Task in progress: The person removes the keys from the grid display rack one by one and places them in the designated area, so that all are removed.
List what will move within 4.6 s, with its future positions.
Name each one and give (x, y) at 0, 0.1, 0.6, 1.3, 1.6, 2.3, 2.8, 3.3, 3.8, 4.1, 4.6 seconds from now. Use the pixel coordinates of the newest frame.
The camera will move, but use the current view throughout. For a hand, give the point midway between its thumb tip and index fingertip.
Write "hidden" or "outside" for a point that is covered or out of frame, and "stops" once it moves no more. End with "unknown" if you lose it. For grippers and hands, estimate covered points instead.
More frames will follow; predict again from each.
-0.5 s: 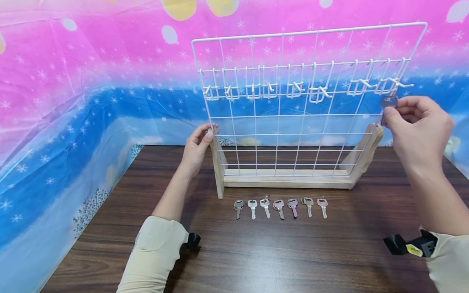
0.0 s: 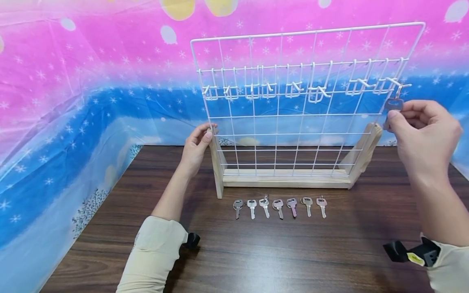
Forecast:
silver key with ring: (393, 107) (395, 107) (407, 104) (428, 92) (438, 92) (426, 118) (394, 142) (373, 164) (357, 190) (352, 198) (342, 206)
right hand: (382, 112) (383, 111) (395, 107) (416, 94) (424, 96) (413, 119) (385, 143) (364, 164) (349, 185) (343, 194) (333, 203)

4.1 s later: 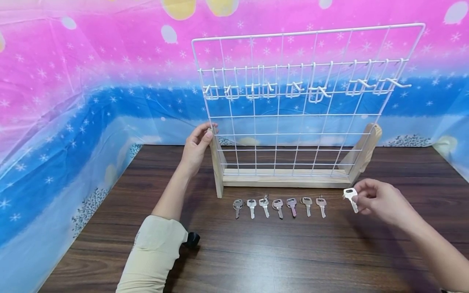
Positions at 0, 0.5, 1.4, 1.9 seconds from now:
silver key with ring: (352, 198) (342, 206) stops
right hand: (342, 194) (332, 203) stops

